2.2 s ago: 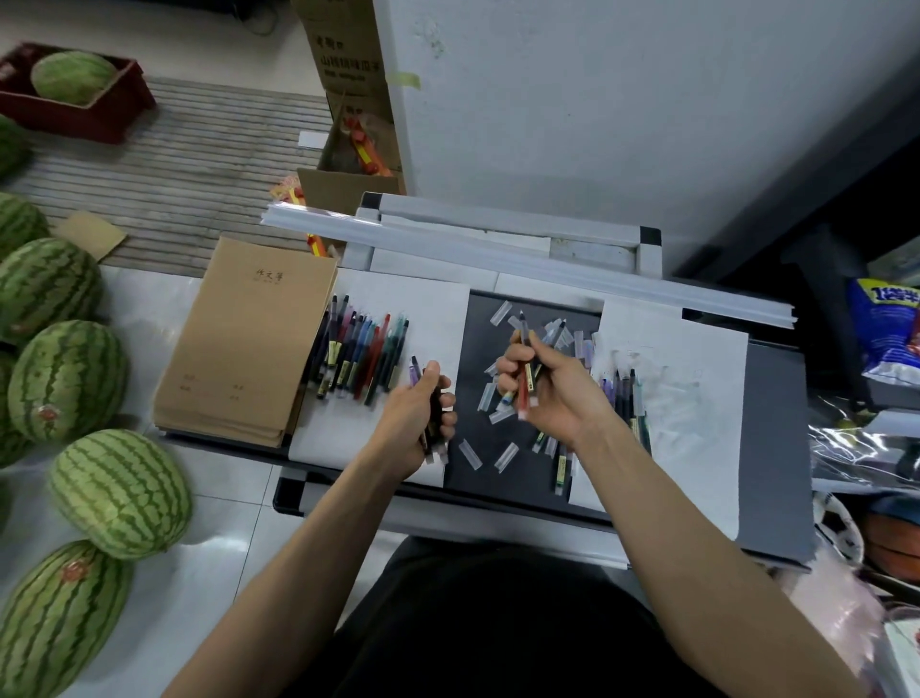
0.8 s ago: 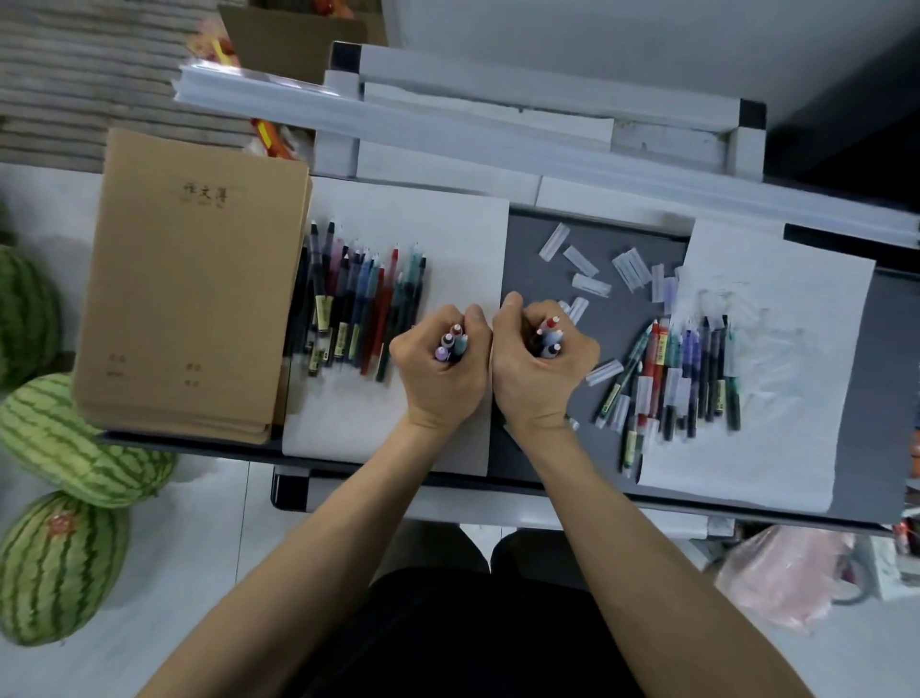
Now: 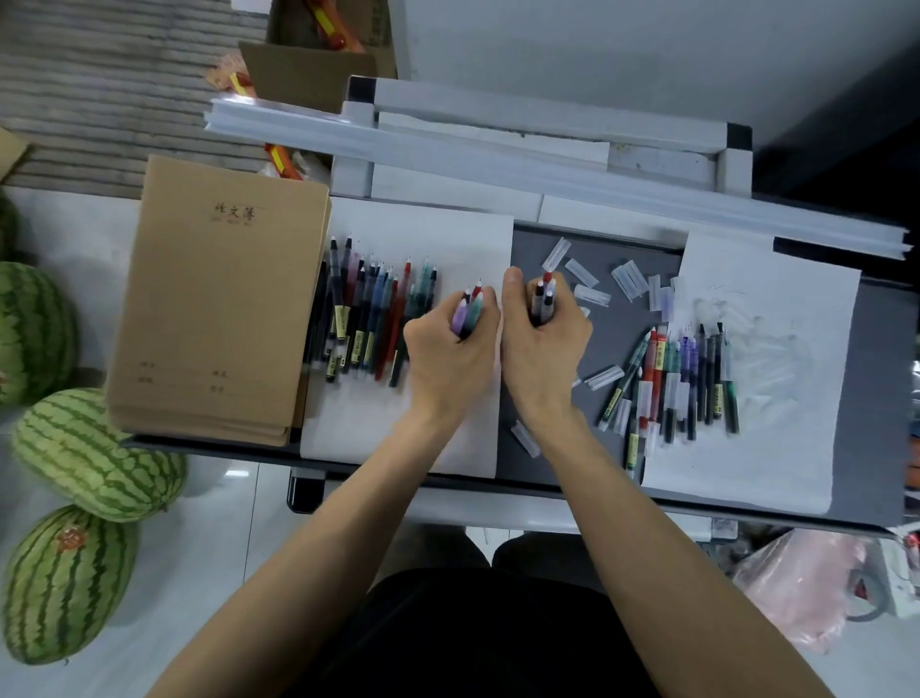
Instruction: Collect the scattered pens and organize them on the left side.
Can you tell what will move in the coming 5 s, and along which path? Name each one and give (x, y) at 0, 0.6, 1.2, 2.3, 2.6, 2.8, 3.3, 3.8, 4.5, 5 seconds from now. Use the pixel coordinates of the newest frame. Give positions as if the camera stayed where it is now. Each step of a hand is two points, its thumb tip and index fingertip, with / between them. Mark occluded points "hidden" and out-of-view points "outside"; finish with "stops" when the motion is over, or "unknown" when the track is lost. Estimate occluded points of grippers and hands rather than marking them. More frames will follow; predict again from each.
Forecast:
bunch of purple, teal and red pens: (467, 314) (394, 292) (399, 311) hidden hidden hidden hidden hidden hidden hidden
bunch of red, black and blue pens: (543, 301) (463, 313) (448, 310) (478, 316) stops
handful of clear pen caps: hidden hidden hidden (550, 378) (532, 444) (539, 427) (551, 364) (549, 363) (538, 365) (532, 368)
handful of clear pen caps: hidden hidden hidden (574, 409) (574, 409) (574, 391) (588, 442) (577, 439) (589, 402) (668, 344)
left hand: (482, 291)/(465, 342) (398, 302)/(381, 305) (407, 307)/(378, 284) (515, 443)/(535, 403) (538, 440)/(539, 423) (548, 420)/(534, 416) (550, 364)/(535, 372) (562, 370)/(537, 350) (546, 350)/(549, 373) (555, 323)/(568, 371)
right hand: (514, 274)/(534, 319) (452, 305)/(458, 314) (463, 319)/(471, 316) (636, 418)/(620, 382) (612, 426)/(600, 383) (614, 420)/(595, 380) (595, 425)/(603, 414) (565, 443)/(580, 410) (571, 406)/(593, 399) (672, 290)/(662, 323)

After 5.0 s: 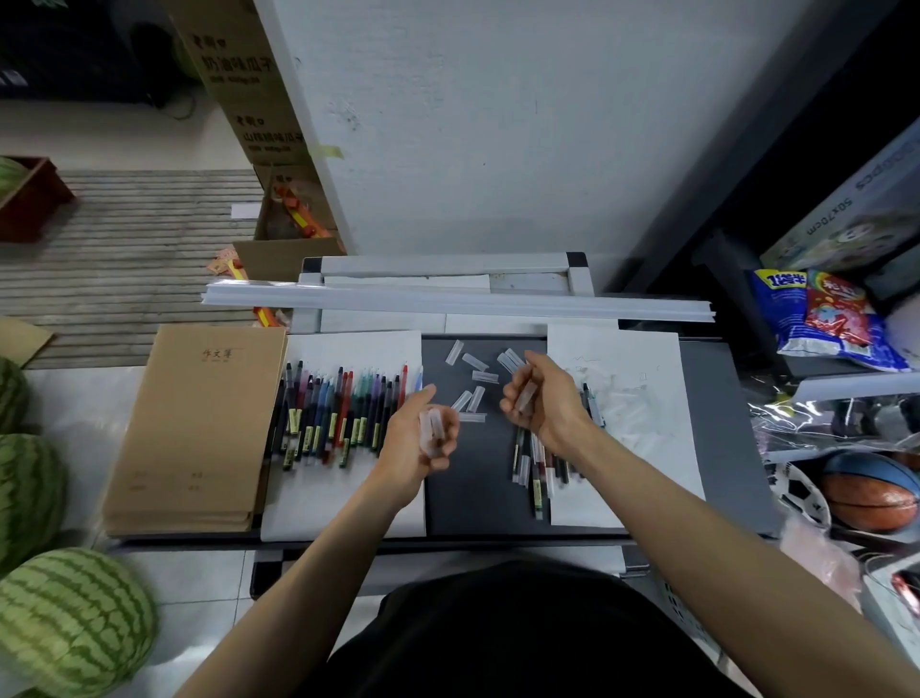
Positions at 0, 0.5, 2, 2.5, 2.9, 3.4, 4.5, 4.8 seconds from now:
handful of clear pen caps: (433, 430) (442, 443) (493, 397) (633, 421) (650, 401) hidden hidden hidden
handful of clear pen caps: (525, 397) (508, 364) (601, 417) (684, 405) (680, 397) hidden hidden hidden
left hand: (442, 394)/(455, 427) (441, 426)/(458, 431) (498, 404)/(483, 413) (647, 416)/(624, 428) (670, 413)/(644, 394) (644, 411)/(646, 384) (531, 462)/(522, 440) (527, 464)/(522, 446)
right hand: (523, 361)/(516, 383) (510, 366)/(524, 349) (596, 399)/(586, 430) (691, 386)/(670, 408) (676, 388)/(666, 393) (684, 406)/(670, 394) (604, 439)/(621, 450) (592, 433)/(612, 439)

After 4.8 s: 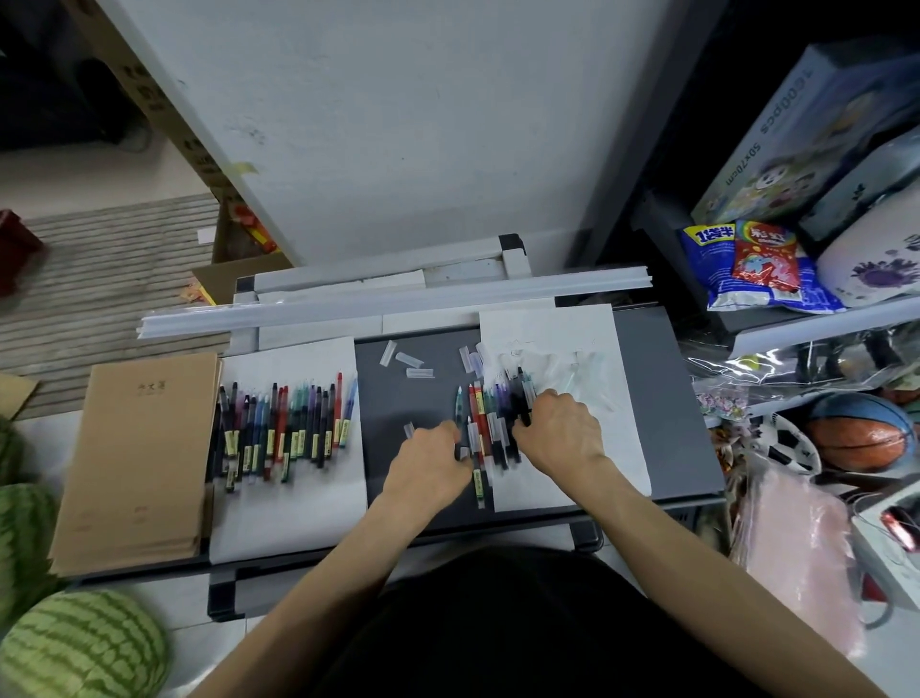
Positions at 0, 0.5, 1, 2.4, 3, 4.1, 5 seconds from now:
bunch of dark and green pens: (523, 399) (522, 402) (548, 379) (555, 409) (548, 404) (540, 390) (478, 418)
bunch of red and green pens: (466, 416) (458, 420) (455, 419) (452, 404) (404, 408) (444, 443) (397, 457)
left hand: (461, 456)/(457, 439) (458, 452)/(452, 440) (451, 445)/(446, 440) (444, 385)/(438, 402) (396, 376)/(402, 371) (454, 443)/(434, 453) (393, 424)/(391, 424)
right hand: (524, 416)/(543, 420) (520, 417)/(540, 429) (545, 381)/(546, 415) (547, 392)/(536, 410) (524, 387)/(544, 412) (532, 391)/(532, 422) (472, 443)/(496, 437)

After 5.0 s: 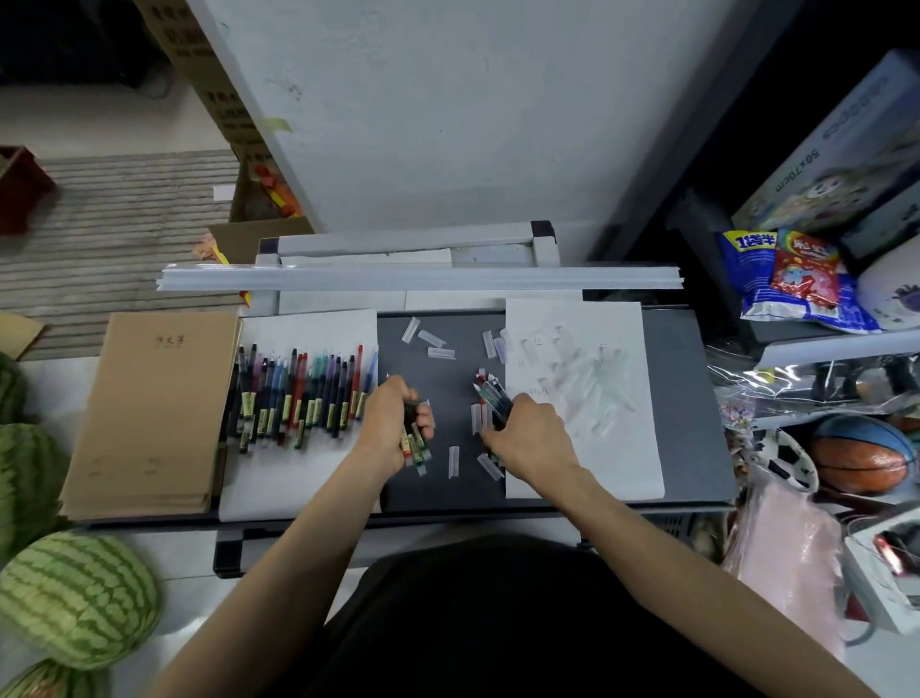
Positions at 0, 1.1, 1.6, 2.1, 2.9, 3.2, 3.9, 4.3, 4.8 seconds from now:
bunch of dark and green pens: (497, 404) (551, 405) (592, 421) (566, 412) (478, 341) (461, 355) (445, 326) (388, 385) (337, 383)
bunch of red and green pens: (413, 435) (443, 378) (491, 389) (463, 347) (383, 359) (383, 357) (382, 352) (295, 380) (266, 380)
red pen: (493, 397) (493, 397) (504, 403) (482, 338) hidden hidden hidden hidden hidden
left hand: (413, 402)/(412, 402) (446, 387)/(458, 385) (485, 393)/(493, 390) (472, 347)/(461, 363) (393, 342)/(390, 376) (408, 344)/(406, 377) (389, 338)/(384, 375) (304, 376)/(298, 400) (263, 379)/(255, 385)
right hand: (490, 429)/(514, 425) (524, 391)/(520, 409) (566, 388)/(554, 403) (544, 392)/(533, 392) (448, 334)/(462, 366) (438, 339)/(450, 358) (420, 325)/(437, 349) (357, 373)/(371, 387) (318, 381)/(328, 388)

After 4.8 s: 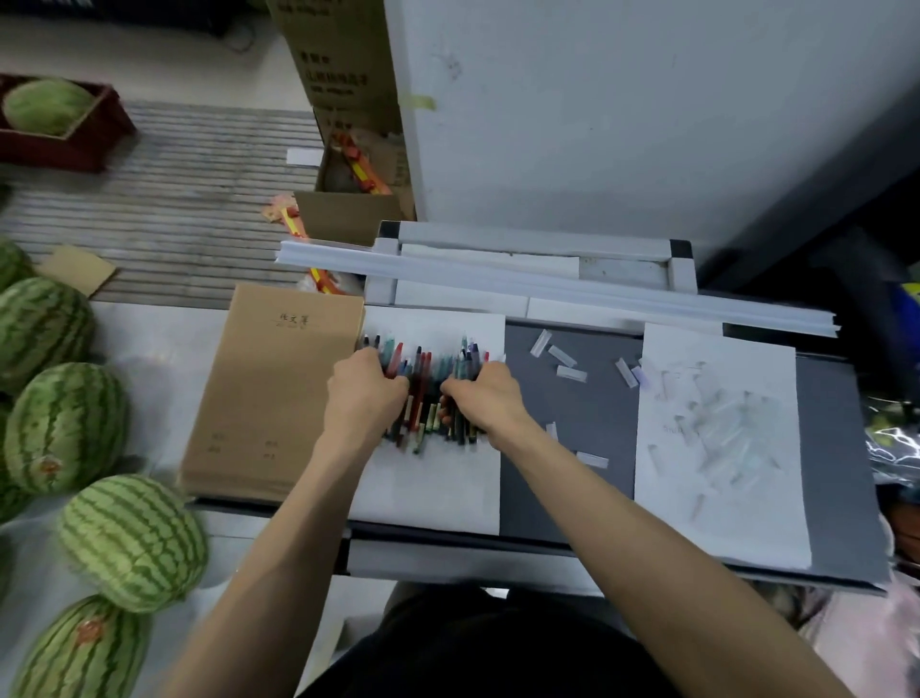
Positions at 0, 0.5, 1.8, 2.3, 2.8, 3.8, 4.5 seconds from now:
bunch of dark and green pens: (464, 391) (441, 391) (453, 400) stops
few clear pen caps: (569, 469) (569, 469) (569, 469) (569, 469) (569, 469) (567, 473) (592, 439)
clear pen cap: (616, 500) (616, 500) (616, 500) hidden hidden (620, 461) (752, 443)
left hand: (394, 377)/(384, 382) (393, 377)/(379, 362) (407, 391)/(400, 380) (508, 439)/(507, 412) (555, 484)/(571, 433) (565, 475)/(569, 480) (585, 447)/(596, 444)
right hand: (450, 387)/(459, 397) (427, 383)/(444, 399) (485, 401)/(486, 392) (576, 442)/(571, 413) (604, 509)/(592, 452) (643, 467)/(626, 460) (762, 446)/(751, 430)

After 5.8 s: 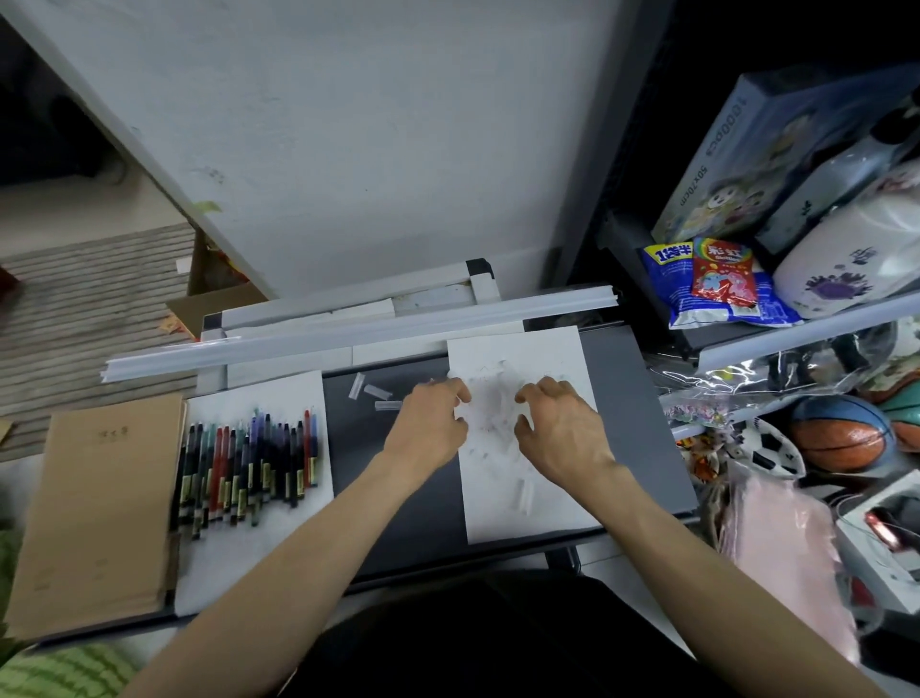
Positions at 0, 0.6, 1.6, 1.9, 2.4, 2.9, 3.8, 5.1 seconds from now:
three clear pen caps: (375, 393) (386, 398) (389, 420) (459, 415) (508, 402) hidden hidden hidden
pair of clear pen caps: hidden (438, 386) (474, 399) (532, 402) (549, 397) hidden hidden hidden
pile of clear pen caps: (502, 417) (502, 417) (502, 417) (502, 417) (502, 417) (525, 418) (529, 430) (526, 420)
left hand: (450, 419)/(466, 399) (382, 421)/(378, 376) (382, 433)/(389, 425) (452, 426)/(463, 415) (516, 418)/(518, 389) (509, 382)/(505, 354) (516, 489)/(490, 437) (525, 479)/(514, 464)
right hand: (526, 413)/(523, 394) (438, 395)/(444, 368) (484, 409)/(476, 401) (541, 407)/(529, 397) (554, 409)/(546, 385) (541, 391)/(541, 365) (555, 461)/(569, 405) (566, 462)/(560, 416)

